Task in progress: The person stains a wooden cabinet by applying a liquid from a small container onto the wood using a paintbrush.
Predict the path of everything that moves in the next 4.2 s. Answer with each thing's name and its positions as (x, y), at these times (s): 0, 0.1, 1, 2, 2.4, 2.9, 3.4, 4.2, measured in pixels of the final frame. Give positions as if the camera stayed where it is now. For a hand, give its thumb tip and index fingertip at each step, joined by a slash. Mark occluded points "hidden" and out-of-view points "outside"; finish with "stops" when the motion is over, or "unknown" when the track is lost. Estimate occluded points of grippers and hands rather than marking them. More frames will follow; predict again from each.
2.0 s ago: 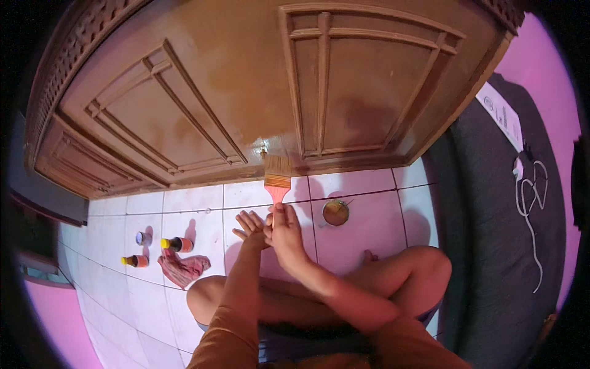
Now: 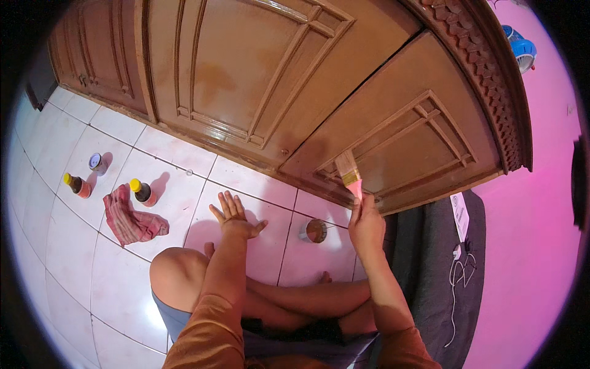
paintbrush with pink handle: (353, 181) (351, 176) (364, 170) (369, 166) (358, 176) (333, 187) (329, 191) (321, 192)
right hand: (358, 200)/(362, 202) (356, 196)/(361, 196) (369, 191)/(374, 191) (368, 189)/(373, 188) (356, 200)/(361, 197) (333, 206)/(339, 206) (332, 210)/(336, 209) (324, 212)/(328, 212)

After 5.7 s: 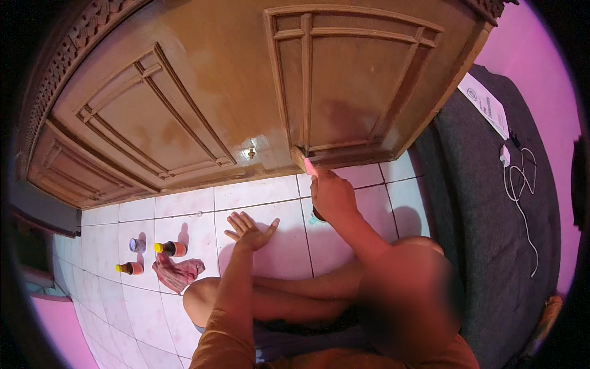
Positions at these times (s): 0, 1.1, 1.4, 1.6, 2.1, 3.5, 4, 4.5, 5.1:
paintbrush with pink handle: (307, 163) (303, 129) (307, 134) (309, 86) (305, 138) (304, 170) (306, 176) (301, 178) (301, 168)
right hand: (316, 181)/(322, 178) (313, 158)/(320, 154) (319, 160)/(325, 153) (326, 118)/(332, 105) (317, 163)/(323, 155) (313, 187)/(317, 181) (317, 190)/(321, 183) (311, 194)/(314, 186) (307, 185)/(313, 177)

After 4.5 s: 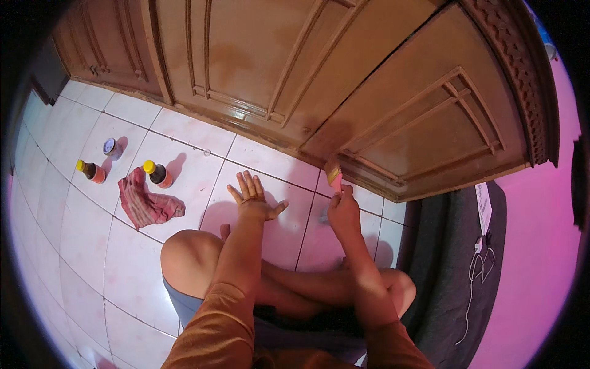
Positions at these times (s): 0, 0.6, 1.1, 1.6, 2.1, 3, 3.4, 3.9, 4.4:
paintbrush with pink handle: (335, 177) (343, 170) (350, 169) (363, 162) (373, 159) (395, 153) (368, 164) (377, 165) (461, 123)
right hand: (337, 195)/(341, 190) (341, 187)/(347, 183) (344, 191)/(350, 185) (356, 188)/(362, 183) (375, 179)/(380, 173) (393, 182)/(396, 174) (372, 185)/(373, 169) (383, 187)/(385, 170) (463, 155)/(464, 145)

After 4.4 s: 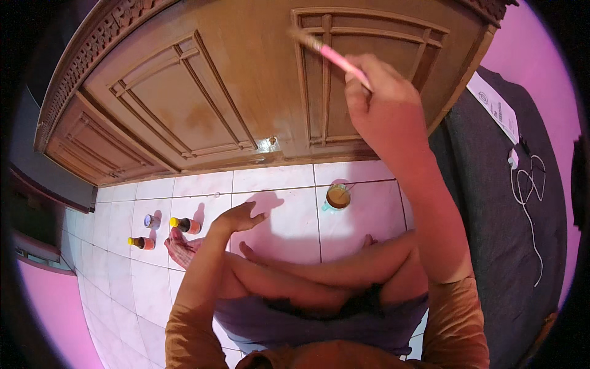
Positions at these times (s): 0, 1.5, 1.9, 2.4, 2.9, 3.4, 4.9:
paintbrush with pink handle: (326, 52) (331, 88) (329, 100) (328, 104) (324, 91) (321, 90) (316, 64)
left hand: (268, 217)/(255, 203) (256, 247)/(245, 241) (256, 246)/(245, 245) (257, 246)/(247, 241) (256, 247)/(247, 240) (255, 247)/(245, 241) (255, 251)/(246, 244)
right hand: (358, 76)/(355, 66) (345, 121)/(343, 103) (340, 115)/(342, 103) (336, 135)/(339, 113) (328, 126)/(332, 98) (325, 124)/(324, 94) (324, 98)/(326, 75)

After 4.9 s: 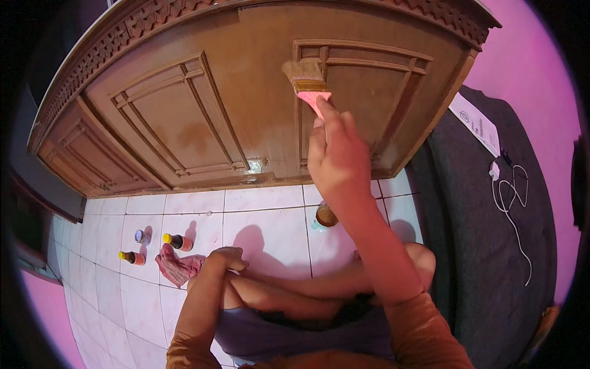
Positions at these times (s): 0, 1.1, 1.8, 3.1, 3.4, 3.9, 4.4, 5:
paintbrush with pink handle: (312, 91) (314, 96) (330, 79) (324, 101) (316, 166) (314, 130) (310, 140) (310, 169)
right hand: (317, 122)/(319, 101) (319, 132)/(321, 108) (341, 116)/(341, 98) (330, 134)/(333, 116) (321, 182)/(322, 170) (316, 158)/(320, 137) (320, 157)/(314, 135) (313, 190)/(315, 177)

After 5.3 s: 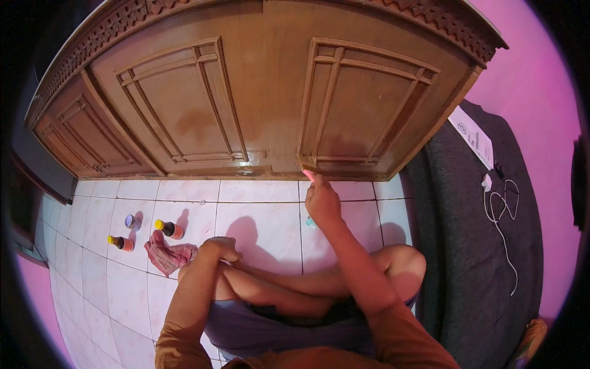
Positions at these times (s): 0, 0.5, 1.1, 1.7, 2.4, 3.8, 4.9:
paintbrush with pink handle: (308, 172) (310, 171) (321, 163) (327, 135) (313, 164) (316, 150) (315, 172)
right hand: (312, 187)/(311, 172) (314, 188)/(317, 182) (323, 175)/(326, 167) (329, 160)/(333, 148) (321, 180)/(321, 174) (327, 164)/(320, 150) (321, 186)/(317, 171)

